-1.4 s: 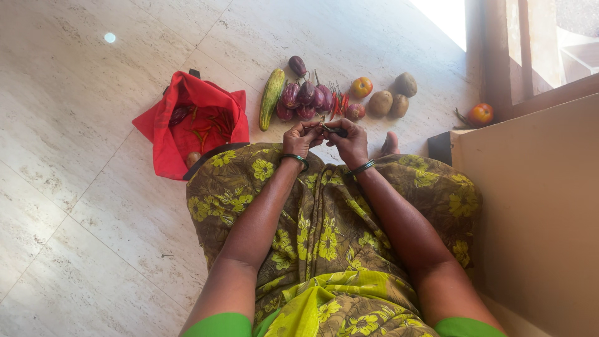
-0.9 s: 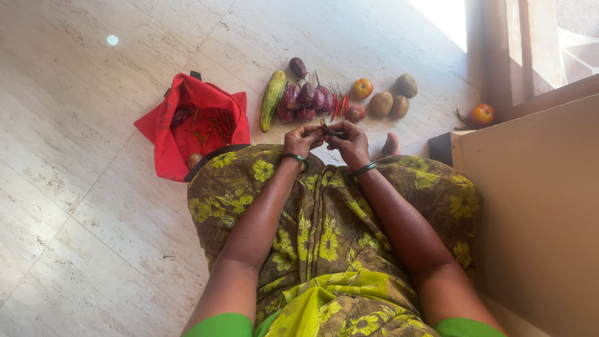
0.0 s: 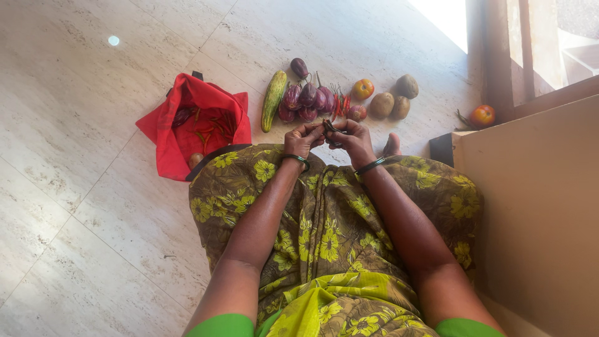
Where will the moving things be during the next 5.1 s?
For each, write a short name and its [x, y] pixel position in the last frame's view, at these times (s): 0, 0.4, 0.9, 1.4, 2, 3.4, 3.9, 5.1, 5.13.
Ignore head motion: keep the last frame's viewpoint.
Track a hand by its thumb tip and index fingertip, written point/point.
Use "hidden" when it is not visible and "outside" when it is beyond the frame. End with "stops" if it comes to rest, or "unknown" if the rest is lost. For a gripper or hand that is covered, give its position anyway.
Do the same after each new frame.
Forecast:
bunch of green chilies: [330, 130] [334, 136] [336, 132] [335, 135] [339, 131] [334, 136] [335, 138] [342, 138] [344, 138]

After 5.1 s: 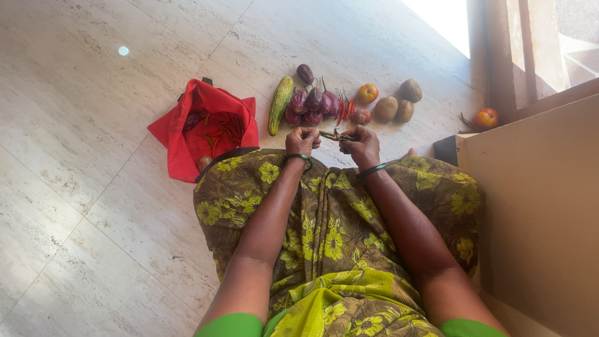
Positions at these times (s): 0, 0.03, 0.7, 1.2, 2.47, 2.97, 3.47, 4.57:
bunch of green chilies: [345, 138] [347, 138] [334, 143] [372, 134] [389, 121] stops
left hand: [318, 129]/[315, 131] [318, 129]/[315, 131] [321, 131]/[319, 133] [325, 132]/[319, 132] outside/[448, 329] unknown
right hand: [342, 139]/[345, 136] [343, 139]/[345, 135] [336, 144]/[331, 139] [376, 130]/[370, 127] [386, 120]/[387, 112] stops

